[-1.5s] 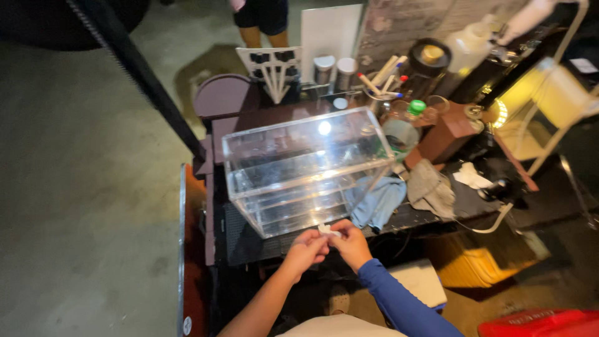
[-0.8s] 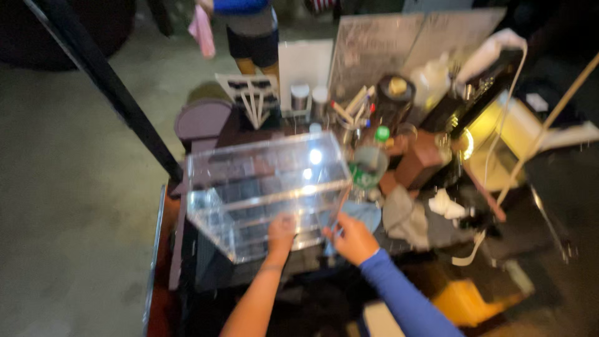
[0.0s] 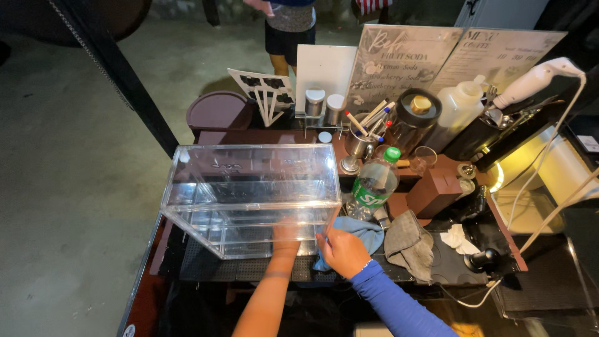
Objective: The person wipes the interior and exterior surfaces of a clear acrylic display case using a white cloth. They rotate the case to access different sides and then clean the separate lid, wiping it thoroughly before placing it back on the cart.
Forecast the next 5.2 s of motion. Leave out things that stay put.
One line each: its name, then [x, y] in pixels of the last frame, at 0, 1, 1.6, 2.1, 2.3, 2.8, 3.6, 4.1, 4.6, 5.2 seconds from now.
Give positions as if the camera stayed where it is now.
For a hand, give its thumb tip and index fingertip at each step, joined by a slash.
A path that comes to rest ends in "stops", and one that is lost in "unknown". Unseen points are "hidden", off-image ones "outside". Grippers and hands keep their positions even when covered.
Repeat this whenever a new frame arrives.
clear acrylic display case: [255, 198] [258, 195] [262, 200] [267, 198] [266, 197] [260, 195] [257, 201] [258, 201] [266, 194] [243, 199]
small white wiping cloth: hidden hidden hidden [250, 248] [256, 247] [306, 244] [303, 261] [314, 168] [183, 169] [327, 137]
left hand: [296, 223]/[296, 222] [313, 247]/[312, 246] [256, 252]/[254, 249] [252, 254]/[250, 255] [252, 256]/[251, 256] [303, 252]/[300, 250] [307, 279]/[304, 270] [196, 207]/[171, 152] [211, 217]/[185, 151] [207, 213]/[171, 145]
right hand: [318, 236]/[325, 237] [320, 235]/[326, 234] [319, 235]/[328, 239] [320, 236]/[330, 241] [320, 236]/[331, 241] [321, 234]/[328, 235] [316, 269]/[308, 255] [318, 177]/[322, 167] [196, 193]/[194, 182] [327, 144]/[327, 142]

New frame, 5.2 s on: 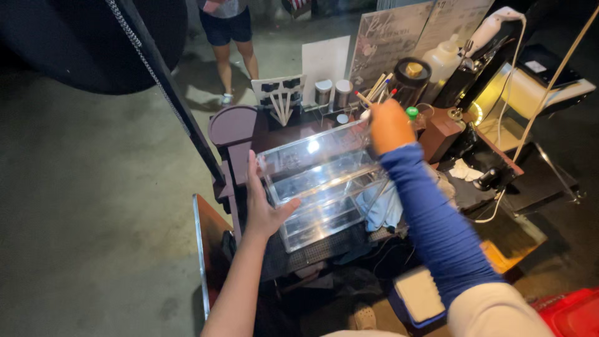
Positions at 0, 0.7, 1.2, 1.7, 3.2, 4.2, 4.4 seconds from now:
clear acrylic display case: [321, 183] [334, 180] [332, 180] [346, 173] [319, 177] [314, 183] [315, 181]
small white wiping cloth: [366, 115] [385, 141] [340, 171] [410, 158] hidden [397, 172] [406, 144]
left hand: [301, 201]/[250, 153] [304, 204]/[262, 153] [300, 203]/[260, 155] [350, 190]/[316, 132] [403, 155]/[372, 114] [395, 142]/[368, 115] [390, 126]/[370, 107]
right hand: [368, 121]/[367, 119] [388, 147]/[391, 143] [353, 181]/[346, 172] [413, 151]/[408, 149] [370, 163]/[367, 160] [392, 157]/[388, 156] [410, 137]/[404, 134]

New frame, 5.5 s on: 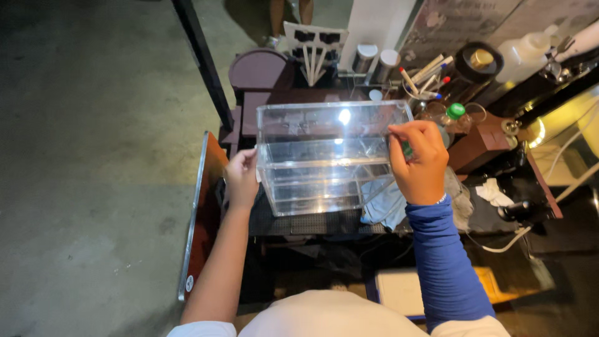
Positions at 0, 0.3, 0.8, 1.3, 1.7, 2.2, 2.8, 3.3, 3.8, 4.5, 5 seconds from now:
clear acrylic display case: [329, 157] [325, 153] [315, 153] stops
small white wiping cloth: [257, 170] [294, 203] [350, 252] [471, 224] [459, 222] [441, 229] [370, 235] [309, 291] outside outside [425, 297]
flat clear acrylic lid: [598, 224] [598, 224] [598, 224] [587, 229] [589, 228] outside outside [454, 298] outside outside outside
left hand: [258, 158]/[260, 156] [263, 195]/[263, 193] [357, 247]/[354, 249] [480, 220]/[479, 222] [465, 218]/[464, 221] [450, 224]/[449, 226] [374, 227]/[376, 221] [289, 271]/[322, 264] outside/[329, 336] outside outside
right hand: [394, 136]/[393, 129] [394, 132]/[394, 122] [580, 213]/[575, 209] [562, 252]/[545, 253] [582, 247]/[565, 248] outside outside outside/[533, 330] outside/[368, 313] outside [410, 306]/[401, 313]

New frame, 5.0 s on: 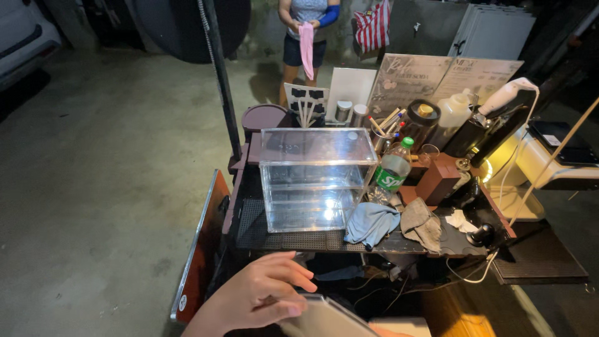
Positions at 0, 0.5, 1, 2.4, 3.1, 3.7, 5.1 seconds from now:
small white wiping cloth: [392, 275] [432, 259] [458, 223] [361, 241] [367, 226] [384, 219] [333, 238]
flat clear acrylic lid: [323, 320] [361, 296] [364, 264] [387, 284] [395, 271] stops
left hand: [299, 310]/[300, 307] [280, 254]/[304, 198] [286, 215]/[313, 206] [338, 252]/[341, 242] [349, 250]/[338, 241] [345, 254]/[335, 243] [328, 246]/[334, 240]
right hand: [383, 291]/[377, 301] [433, 268]/[428, 283] [465, 230]/[459, 246] [366, 246]/[365, 240] [374, 233]/[370, 228] [388, 221]/[385, 220] [342, 240]/[338, 235]

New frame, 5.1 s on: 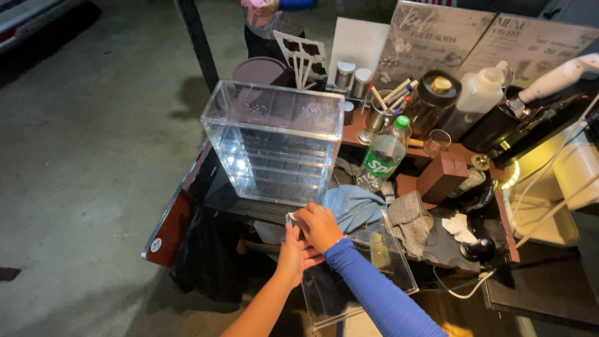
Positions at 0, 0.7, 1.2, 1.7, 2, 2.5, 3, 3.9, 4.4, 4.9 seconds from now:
small white wiping cloth: [292, 218] [379, 208] [307, 221] [324, 222] [381, 215] [326, 234] [304, 255] [342, 276] [399, 271] [327, 297]
flat clear acrylic lid: [354, 267] [349, 263] [348, 263] [346, 263] [344, 264] [344, 259] [342, 256] [340, 255] [341, 255] [347, 258]
left hand: [288, 225]/[304, 220] [287, 221]/[301, 216] [283, 223]/[298, 218] [287, 223]/[297, 217] [286, 222]/[297, 217] [287, 217]/[298, 212] [285, 216]/[297, 212] [282, 212]/[295, 208] [283, 213]/[297, 210] [287, 211]/[300, 209]
right hand: [301, 222]/[297, 216] [382, 213]/[379, 209] [313, 231]/[309, 225] [332, 234]/[329, 226] [380, 218]/[379, 215] [335, 250]/[333, 245] [316, 271]/[313, 263] [350, 294]/[346, 284] [400, 280]/[401, 274] [330, 311]/[329, 298]

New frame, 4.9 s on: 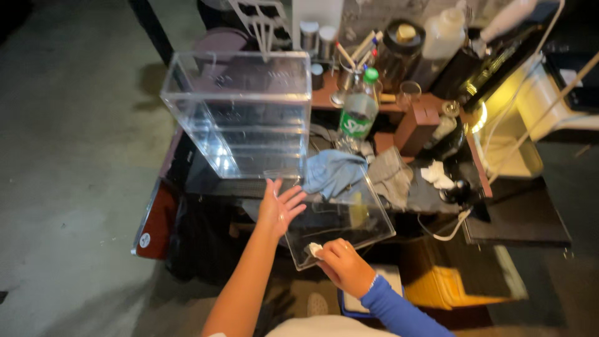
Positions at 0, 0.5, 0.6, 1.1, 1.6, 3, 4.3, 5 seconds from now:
small white wiping cloth: [315, 250] [314, 245] [311, 247] [301, 257] [301, 260] [332, 248] [399, 229] [396, 185]
flat clear acrylic lid: [332, 215] [330, 205] [330, 203] [330, 204] [329, 206] [324, 201] [330, 204] [319, 206]
left hand: [268, 179]/[281, 177] [296, 221]/[298, 203] [295, 221]/[297, 203] [292, 222]/[296, 205] [291, 221]/[296, 205] [289, 219]/[292, 203] [291, 226]/[297, 207] [244, 253]/[273, 228]
right hand: [320, 262]/[317, 251] [321, 258]/[318, 248] [321, 257]/[316, 251] [317, 264]/[306, 258] [310, 260]/[308, 252] [348, 254]/[337, 246] [402, 223]/[398, 219] [397, 187]/[390, 185]

